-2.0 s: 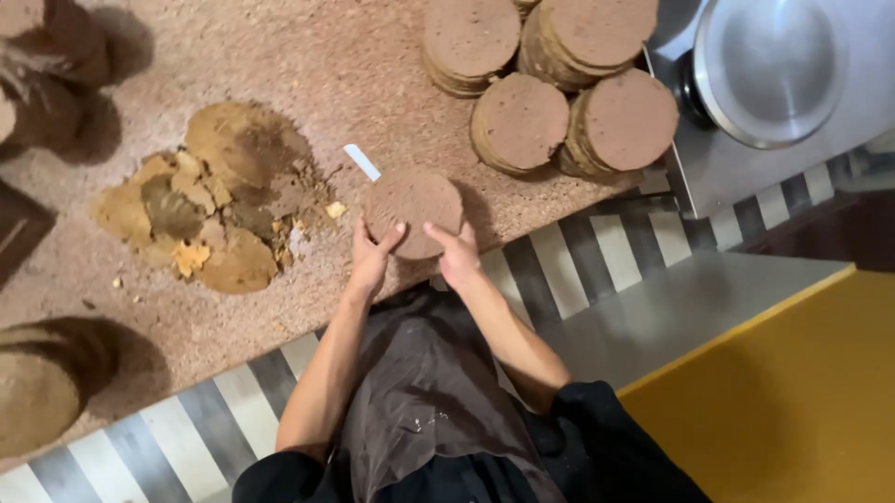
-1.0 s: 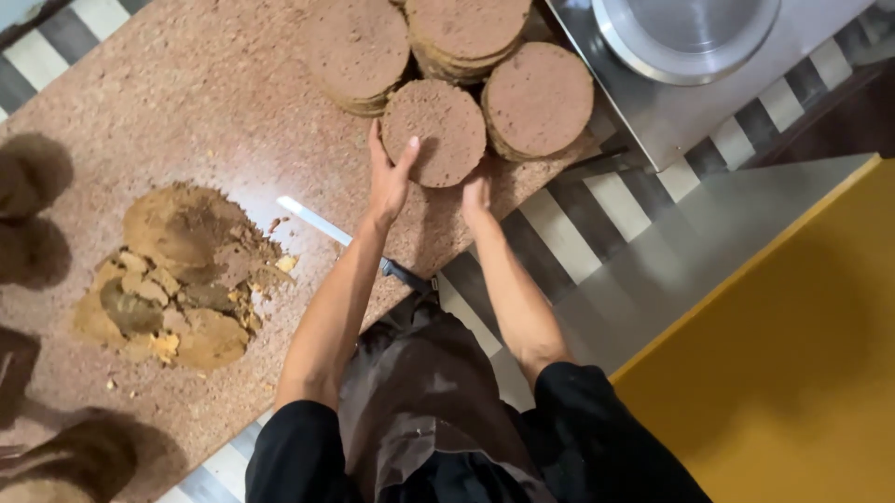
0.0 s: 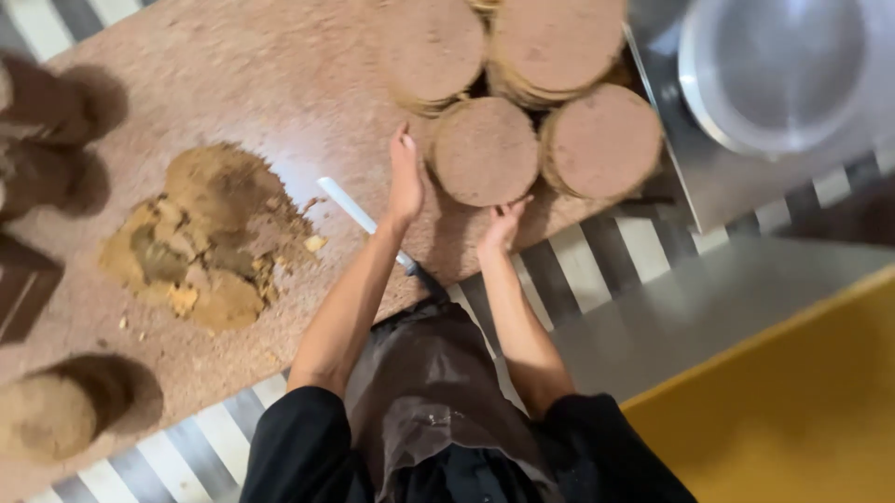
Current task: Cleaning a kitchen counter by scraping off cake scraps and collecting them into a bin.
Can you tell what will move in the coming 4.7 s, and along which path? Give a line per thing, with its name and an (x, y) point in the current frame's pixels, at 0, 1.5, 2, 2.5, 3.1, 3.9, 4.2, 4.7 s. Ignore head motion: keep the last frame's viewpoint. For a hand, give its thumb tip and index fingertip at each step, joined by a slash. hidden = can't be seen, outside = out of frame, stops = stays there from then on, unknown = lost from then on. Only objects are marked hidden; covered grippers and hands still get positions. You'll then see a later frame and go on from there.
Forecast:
long serrated knife with black handle: (375, 231) (299, 252) (326, 278) (311, 292) (312, 292) (295, 332) (290, 334) (278, 357)
round brown sponge cake: (45, 415) (45, 415) outside (252, 290) (260, 280) (261, 287) (259, 286) (247, 283)
left hand: (407, 139)/(405, 122) (219, 379)/(200, 353) (11, 432)/outside (239, 299)/(196, 278) (275, 289)/(246, 255) (276, 294)/(256, 259) (276, 295)/(258, 260) (284, 303)/(249, 258)
right hand: (525, 198)/(531, 192) (305, 304)/(305, 290) (335, 321)/(341, 315) (332, 345)/(334, 323) (330, 340)/(331, 321) (312, 358)/(315, 341) (302, 352)/(302, 333) (308, 381)/(310, 363)

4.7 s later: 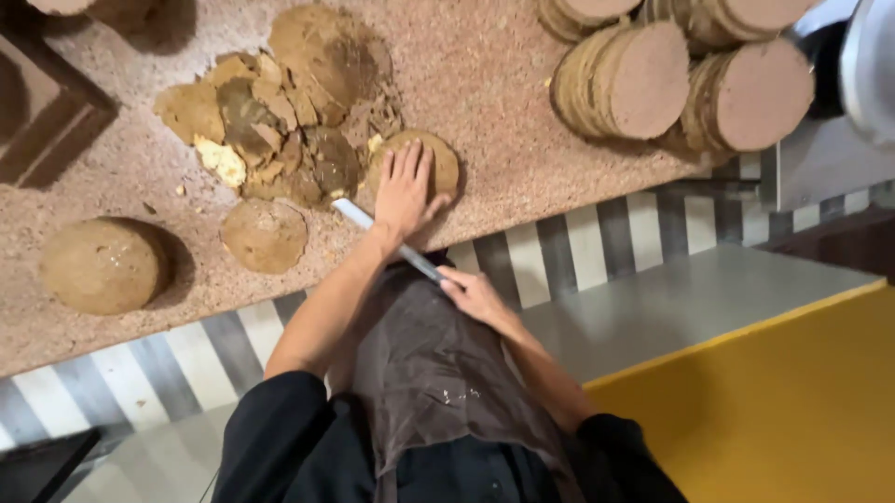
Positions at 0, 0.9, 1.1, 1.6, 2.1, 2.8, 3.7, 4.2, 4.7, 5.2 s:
long serrated knife with black handle: (413, 257) (478, 183) (473, 173) (468, 197) (462, 220) (441, 235) (504, 168) (488, 164) (476, 183) (465, 204)
round brown sponge cake: (414, 172) (434, 166) (435, 164) (440, 160) (438, 168) (437, 174) (472, 141) (455, 142) stops
left hand: (448, 199)/(425, 145) (463, 179)/(427, 129) (464, 180)/(431, 129) (468, 191)/(443, 137) (467, 192)/(444, 137) (467, 197)/(449, 142) (504, 96)/(493, 60) (468, 157)/(442, 109) (470, 160)/(444, 111) (470, 164)/(448, 115)
right hand: (443, 285)/(439, 270) (494, 231)/(493, 214) (489, 222)/(486, 208) (477, 222)/(475, 209) (476, 245)/(475, 229) (464, 258)/(462, 243) (516, 217)/(512, 202) (502, 212)/(499, 199) (488, 217)/(486, 203) (476, 219)/(478, 205)

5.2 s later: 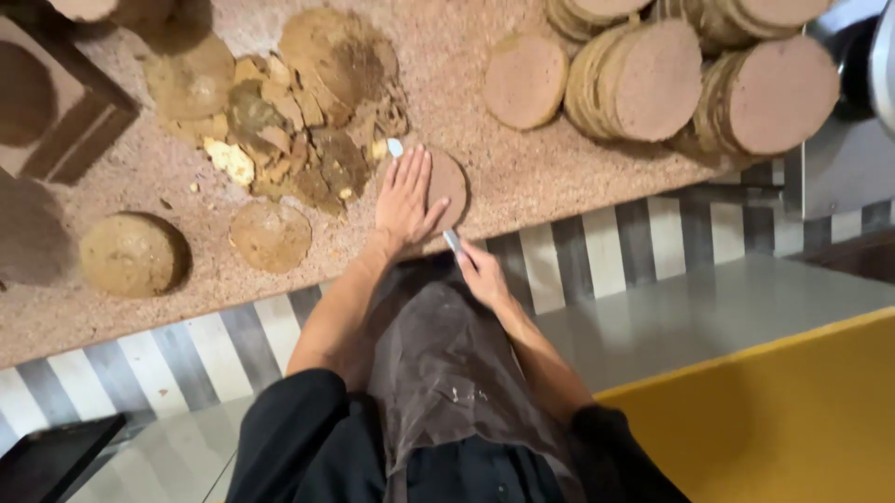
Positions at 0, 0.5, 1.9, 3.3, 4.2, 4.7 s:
long serrated knife with black handle: (449, 236) (429, 246) (519, 162) (460, 60) stops
round brown sponge cake: (424, 189) (419, 191) (448, 113) (403, 118) (540, 108) outside
left hand: (447, 201)/(423, 155) (447, 197)/(424, 151) (415, 136)/(389, 119) (388, 143)/(366, 138) (435, 103)/(445, 102) (350, 134)/(359, 128)
right hand: (459, 251)/(463, 235) (455, 271)/(455, 255) (521, 216)/(521, 202) (423, 169)/(451, 131) (527, 132)/(522, 107) outside

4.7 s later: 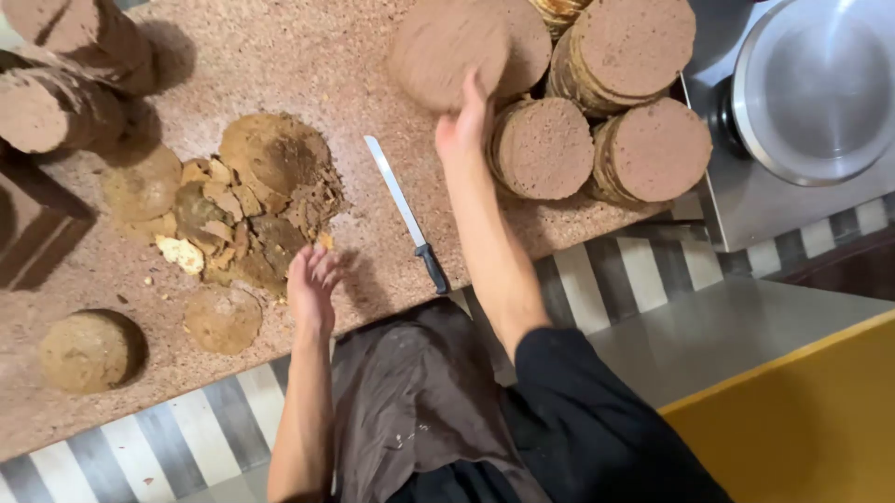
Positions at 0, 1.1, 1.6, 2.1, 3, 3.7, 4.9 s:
long serrated knife with black handle: (407, 215) (407, 215) (407, 215) (407, 215) (341, 195) (322, 273) (346, 318)
round brown sponge cake: (449, 53) outside (631, 90) (667, 99) (606, 178) stops
small round brown sponge cake: (85, 352) (85, 352) (85, 352) (85, 352) (85, 352) (44, 331) (325, 256)
flat round crust scrap: (222, 320) (222, 320) (222, 320) (222, 320) (162, 289) (146, 296) (146, 296)
left hand: (297, 257)/(310, 245) (287, 304)/(285, 297) (287, 294)/(283, 287) (307, 288)/(300, 277) (247, 282)/(213, 278) (64, 337)/outside (347, 258)/(323, 223)
right hand: (476, 69)/(470, 59) (468, 21)/(492, 34) (629, 129)/(633, 118) (665, 135)/(686, 127) (396, 212)/(402, 209) (380, 289)/(389, 273) (388, 332)/(389, 312)

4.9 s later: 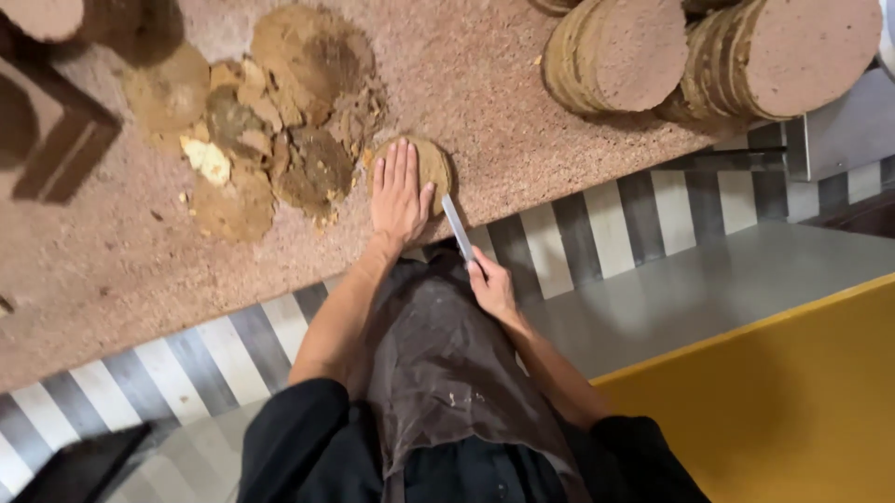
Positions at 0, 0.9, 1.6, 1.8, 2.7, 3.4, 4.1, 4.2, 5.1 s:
long serrated knife with black handle: (457, 231) (412, 243) (449, 224) (470, 190) (459, 185) (447, 226) (416, 241) (412, 241) (487, 208)
thin domed cake crust: hidden hidden (233, 141) (155, 154) stops
left hand: (431, 179)/(408, 141) (437, 187)/(414, 148) (277, 152)/(258, 138) (413, 184)/(374, 139) (441, 187)/(400, 142) (439, 189)/(404, 144) (432, 190)/(400, 144) (431, 193)/(402, 145) (490, 186)/(488, 148)
right hand: (470, 256)/(470, 237) (435, 255)/(432, 237) (477, 275)/(474, 257) (485, 245)/(483, 226) (473, 234)/(474, 220) (459, 253)/(461, 235) (443, 263)/(440, 246) (433, 260)/(433, 243) (489, 243)/(490, 228)

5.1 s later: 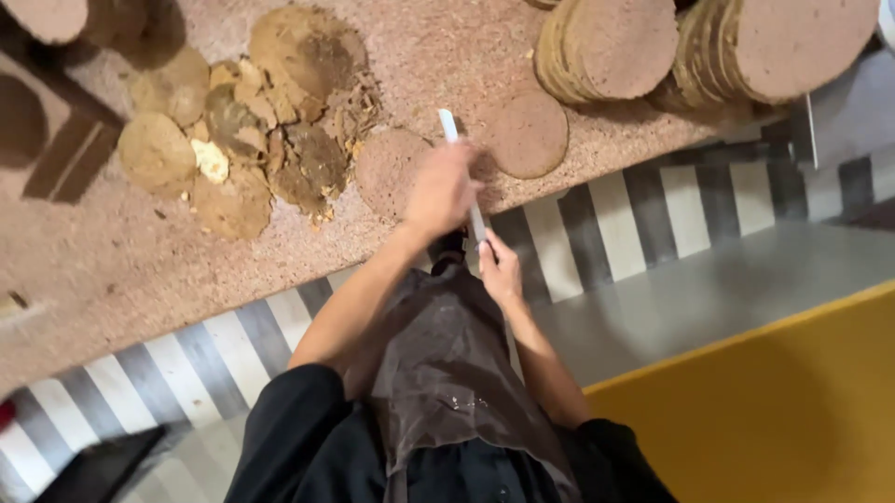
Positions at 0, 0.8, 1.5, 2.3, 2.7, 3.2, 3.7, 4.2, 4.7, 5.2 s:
long serrated knife with black handle: (473, 205) (457, 198) (413, 229) (433, 261) (509, 209) (462, 140) (354, 100) stops
small round brown sponge cake: (394, 173) (409, 168) (405, 172) (394, 166) (379, 135) (357, 132) (409, 149) (405, 165) (538, 94) outside
small round brown cake slice: (527, 134) (527, 134) (527, 134) (527, 134) (527, 134) (527, 134) (502, 122) hidden hidden hidden
left hand: (475, 183)/(472, 146) (430, 177)/(396, 134) (429, 179)/(400, 136) (421, 205)/(402, 152) (340, 137)/(340, 124) (347, 144)/(334, 124) (420, 213)/(404, 162) (390, 166)/(379, 161) (435, 162)/(412, 120) (331, 210)/(317, 199)
right hand: (479, 242)/(482, 227) (472, 239)/(473, 223) (452, 259)/(453, 241) (482, 282)/(476, 267) (536, 270)/(534, 252) (475, 203)/(470, 185) (503, 139)/(532, 122) (414, 190)/(437, 152) (559, 117)/(582, 85) outside

